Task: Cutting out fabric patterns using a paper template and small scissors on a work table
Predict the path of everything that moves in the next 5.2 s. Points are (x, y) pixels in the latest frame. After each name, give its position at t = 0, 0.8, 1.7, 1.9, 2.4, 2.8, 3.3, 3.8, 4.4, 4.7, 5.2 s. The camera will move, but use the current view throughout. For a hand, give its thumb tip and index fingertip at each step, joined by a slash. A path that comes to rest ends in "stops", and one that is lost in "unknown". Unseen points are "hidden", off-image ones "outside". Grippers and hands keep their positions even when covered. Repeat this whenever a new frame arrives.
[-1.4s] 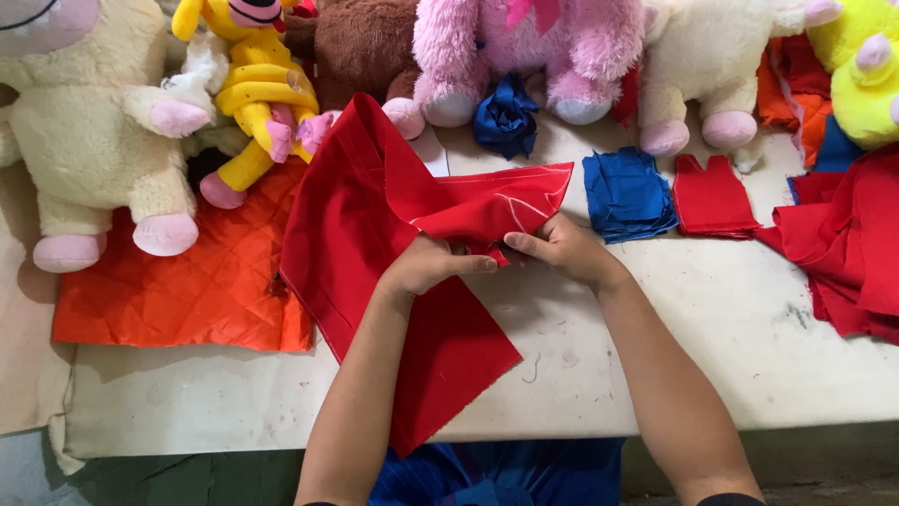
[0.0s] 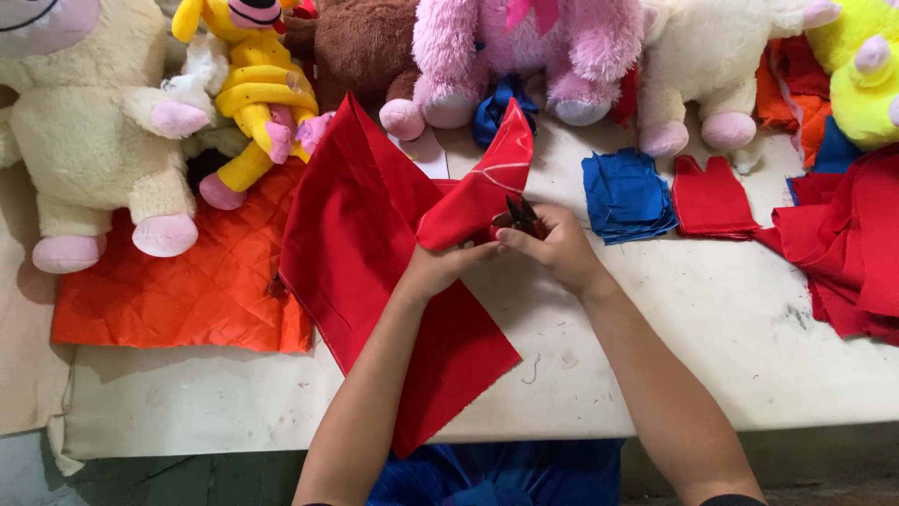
large red fabric strip with chalk marks: (365, 232) (359, 234) (385, 246) (382, 240) (379, 238) (376, 236) (370, 234) (373, 231) (374, 231) (380, 231) (382, 236)
small black scissors: (521, 216) (524, 218) (582, 165) (544, 116) (518, 116) (523, 141) (569, 205) (604, 185) (590, 189) (588, 195) (586, 200)
small red fabric scrap: hidden (506, 249) (546, 179) (513, 127) hidden hidden hidden hidden hidden hidden hidden
left hand: (505, 255)/(492, 233) (448, 185)/(458, 179) (496, 337)/(505, 325) (497, 337)/(510, 322) (497, 327)/(514, 312) (506, 292)/(515, 286) (456, 203)/(455, 186) (467, 207)/(469, 200) (477, 210)/(480, 201) (511, 243)/(504, 221) (514, 247)/(501, 220)
right hand: (495, 229)/(500, 231) (501, 235)/(501, 236) (551, 163)/(559, 162) (518, 118)/(523, 118) (497, 125)/(504, 105) (504, 149)/(510, 121) (542, 206)/(538, 212) (573, 185)/(570, 179) (553, 189)/(562, 186) (548, 189)/(561, 188) (543, 191)/(557, 191)

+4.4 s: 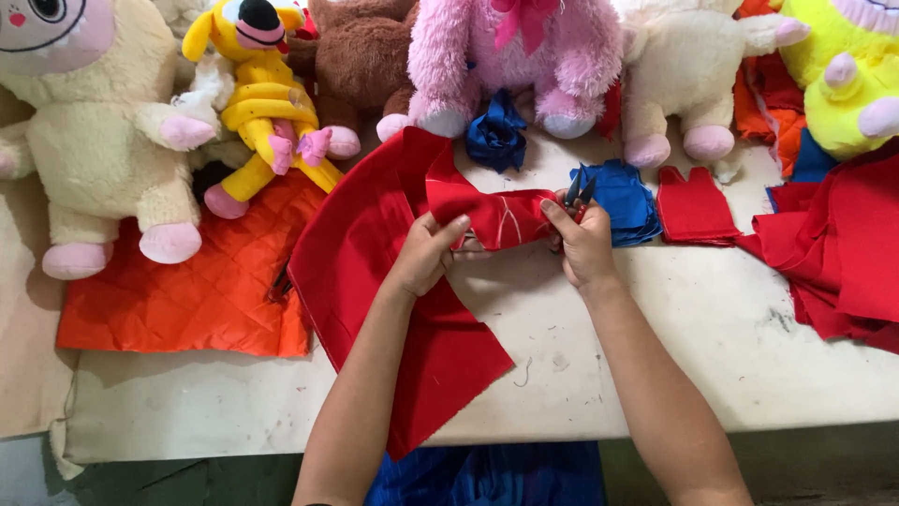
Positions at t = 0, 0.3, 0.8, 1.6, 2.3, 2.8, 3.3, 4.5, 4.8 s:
small black scissors: (576, 198) (574, 204) (573, 209) (578, 213) (559, 218) (528, 233) (554, 219) (510, 238) (518, 244)
left hand: (469, 219)/(472, 211) (501, 249)/(494, 229) (504, 253)/(491, 228) (508, 250)/(496, 225) (492, 219)/(478, 207) (499, 208)/(490, 197) (519, 225)/(505, 210) (503, 216)/(486, 202) (512, 220)/(495, 213)
right hand: (541, 198)/(550, 196) (537, 199)/(549, 198) (532, 201)/(545, 200) (538, 197)/(544, 202) (564, 224)/(551, 202) (506, 226)/(512, 231) (510, 212)/(526, 235) (524, 223)/(505, 262) (528, 221)/(511, 254)

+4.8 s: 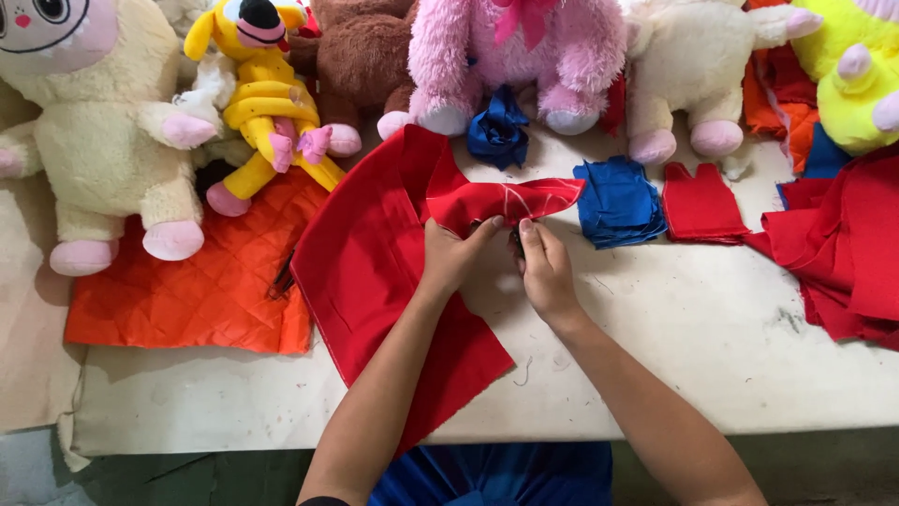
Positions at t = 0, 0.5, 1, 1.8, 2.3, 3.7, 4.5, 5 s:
small black scissors: (515, 240) (511, 235) (511, 238) (514, 237) (516, 237) (523, 232) (529, 229) (528, 227)
left hand: (509, 216)/(492, 209) (503, 211)/(485, 201) (505, 213)/(487, 201) (508, 215)/(488, 201) (512, 224)/(491, 207) (519, 233)/(499, 219) (527, 233)/(506, 213) (527, 236)/(504, 213)
right hand: (525, 218)/(509, 251) (523, 218)/(507, 245) (517, 217)/(505, 242) (519, 216)/(506, 239) (524, 217)/(508, 241) (532, 211)/(516, 237) (535, 207)/(523, 234) (533, 200)/(520, 231)

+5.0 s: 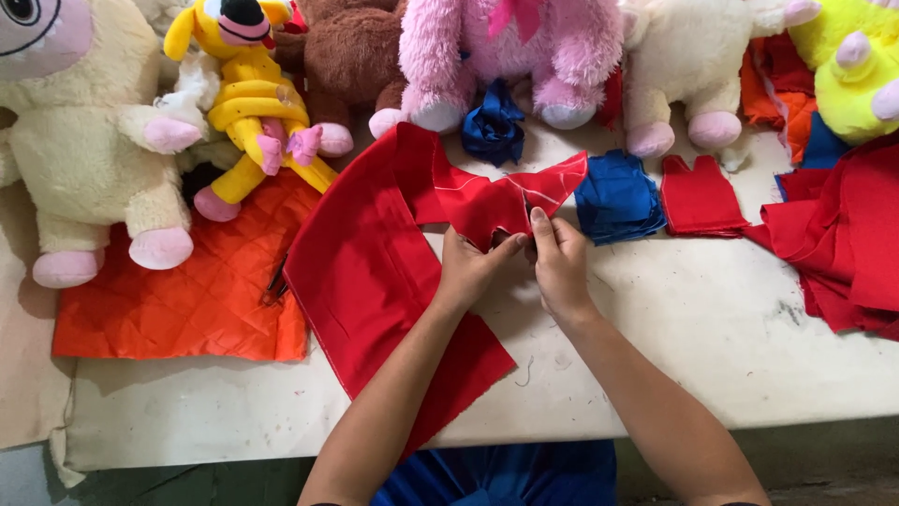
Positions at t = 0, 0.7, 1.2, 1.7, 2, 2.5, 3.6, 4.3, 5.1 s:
small black scissors: (528, 228) (535, 229) (535, 225) (519, 229) (558, 214) (555, 217) (505, 236) (508, 234) (511, 230)
left hand: (528, 237)/(503, 214) (533, 241)/(510, 226) (529, 242)/(509, 220) (498, 225)/(473, 206) (451, 218)/(436, 210) (498, 216)/(477, 192) (496, 221)/(467, 193) (496, 227)/(468, 200) (512, 238)/(480, 202)
right hand: (533, 200)/(520, 232) (534, 205)/(527, 240) (538, 202)/(530, 233) (526, 213)/(519, 244) (530, 213)/(528, 220) (516, 219)/(529, 223) (512, 217)/(499, 252) (515, 217)/(500, 251) (517, 216)/(506, 240)

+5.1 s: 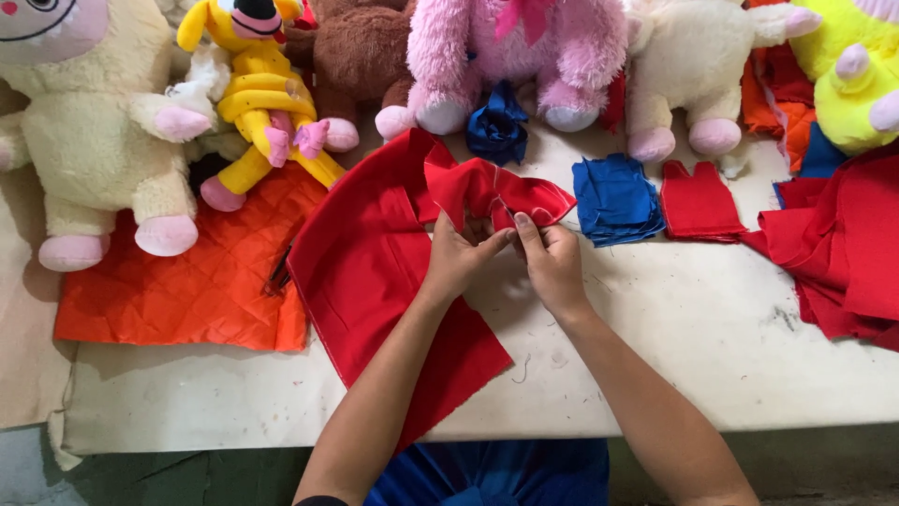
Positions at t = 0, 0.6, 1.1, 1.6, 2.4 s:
small black scissors: (513, 228) (518, 228) (525, 232) (523, 231) (534, 225)
left hand: (513, 235)/(482, 199) (517, 241)/(490, 207) (526, 243)/(500, 205) (525, 248)/(504, 202) (511, 246)/(496, 178)
right hand: (519, 213)/(508, 237) (524, 207)/(515, 230) (525, 207)/(520, 222) (529, 205)/(525, 217) (506, 225)/(503, 217)

